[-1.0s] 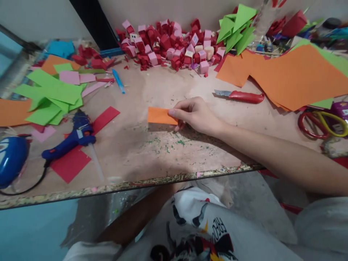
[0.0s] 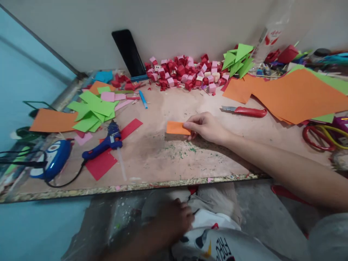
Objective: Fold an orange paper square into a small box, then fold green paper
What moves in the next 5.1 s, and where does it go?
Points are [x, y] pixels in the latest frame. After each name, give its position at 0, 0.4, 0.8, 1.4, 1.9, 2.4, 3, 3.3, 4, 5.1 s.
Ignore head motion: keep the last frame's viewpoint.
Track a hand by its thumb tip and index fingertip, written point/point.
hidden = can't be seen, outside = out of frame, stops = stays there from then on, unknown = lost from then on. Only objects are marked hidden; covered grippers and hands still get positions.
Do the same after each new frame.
small folded orange paper: [178, 128] [182, 134] [184, 122] [184, 121] [185, 121] [186, 123] [186, 127] [185, 126] [185, 123] [188, 126]
right hand: [181, 126]/[185, 133] [187, 126]/[188, 134] [186, 127]/[188, 131] [187, 120]/[189, 129] [187, 120]/[190, 129] [189, 117]/[191, 131] [187, 119]/[188, 132] [187, 119]/[189, 133] [186, 121]/[190, 133] [185, 129]/[182, 122]

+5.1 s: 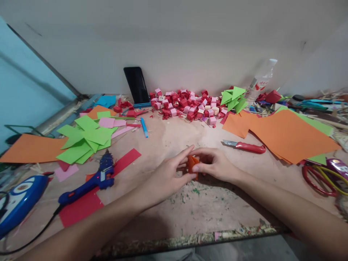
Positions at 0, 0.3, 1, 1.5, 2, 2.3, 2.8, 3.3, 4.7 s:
small folded orange paper: [192, 164] [190, 160] [190, 157] [190, 160] [188, 165] [191, 161] [187, 158] [191, 156] [191, 156]
left hand: [198, 173]/[195, 145] [188, 161]/[191, 143] [189, 155]/[190, 154] [192, 162]/[187, 153] [191, 163]/[185, 161] [187, 161]/[188, 150] [187, 151]/[185, 153] [190, 155]/[189, 156] [187, 152]/[187, 159]
right hand: [191, 169]/[186, 158] [194, 155]/[192, 157] [193, 157]/[193, 160] [194, 158]/[190, 160] [195, 161]/[186, 157] [198, 157]/[189, 154] [199, 158]/[188, 153] [193, 160]/[191, 162] [195, 156]/[192, 161]

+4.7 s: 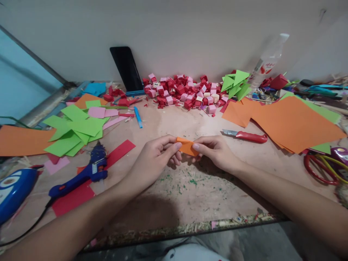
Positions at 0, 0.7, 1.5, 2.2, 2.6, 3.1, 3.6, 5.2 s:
small folded orange paper: [188, 147] [186, 150] [185, 148] [186, 156] [188, 166] [189, 162] [189, 159] [194, 157]
left hand: [183, 143]/[183, 151] [178, 143]/[181, 142] [178, 139]/[180, 142] [186, 149]/[184, 161] [186, 156]/[184, 165] [189, 155]/[188, 163] [189, 156]/[189, 164] [190, 159]/[191, 160]
right hand: [191, 147]/[188, 152] [192, 149]/[188, 157] [192, 150]/[191, 157] [188, 156]/[189, 166] [186, 160]/[191, 169] [187, 160]/[192, 168] [187, 161]/[189, 170] unknown

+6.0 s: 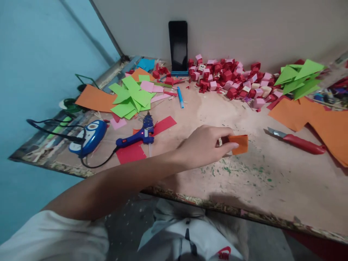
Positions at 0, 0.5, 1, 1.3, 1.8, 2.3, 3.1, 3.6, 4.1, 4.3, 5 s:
small folded orange paper: [239, 144] [234, 145] [235, 153] [234, 151] [235, 153] [234, 155] [234, 153] [230, 144] [228, 142] [233, 146] [238, 143]

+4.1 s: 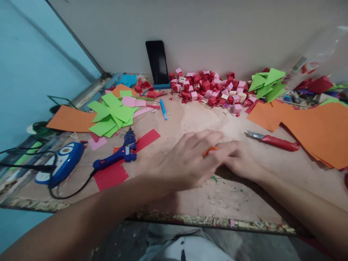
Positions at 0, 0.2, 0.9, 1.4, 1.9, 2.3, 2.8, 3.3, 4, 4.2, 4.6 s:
small folded orange paper: [210, 151] [215, 154] [218, 151] [216, 146] [216, 140] [216, 143] [216, 142] [216, 143] [217, 139] [218, 139] [218, 144]
left hand: [219, 166]/[235, 154] [216, 152]/[218, 140] [213, 150]/[216, 153] [210, 147]/[210, 154] [213, 145]/[208, 155] [212, 149]/[218, 137] [209, 151]/[215, 135] [210, 151]/[216, 136] [211, 149]/[213, 133] [216, 151]/[214, 137] [214, 144]/[214, 146]
right hand: [209, 152]/[214, 165] [210, 151]/[215, 163] [207, 155]/[214, 166] [211, 149]/[215, 161] [216, 145]/[216, 151] [217, 145]/[216, 149] [218, 143]/[219, 151] [219, 143]/[219, 150] [217, 151]/[211, 133] [218, 149]/[211, 134] [218, 144]/[215, 147]

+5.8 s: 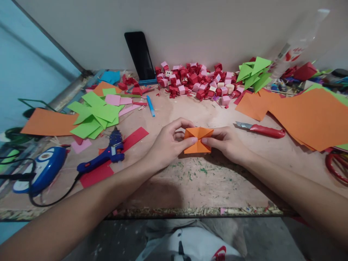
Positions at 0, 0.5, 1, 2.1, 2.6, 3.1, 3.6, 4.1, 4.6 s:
left hand: [198, 139]/[195, 131] [198, 141]/[198, 139] [193, 144]/[202, 144] [199, 140]/[199, 143] [199, 141]/[199, 143] [192, 145]/[206, 135] [200, 143]/[196, 133] [199, 138]/[196, 134] [196, 142]/[198, 138]
right hand: [201, 141]/[198, 144] [201, 145]/[196, 149] [200, 140]/[195, 138] [200, 139]/[198, 143] [200, 139]/[199, 144] [202, 137]/[202, 141] [201, 145]/[196, 128] [204, 140]/[199, 132] [202, 144]/[198, 137]

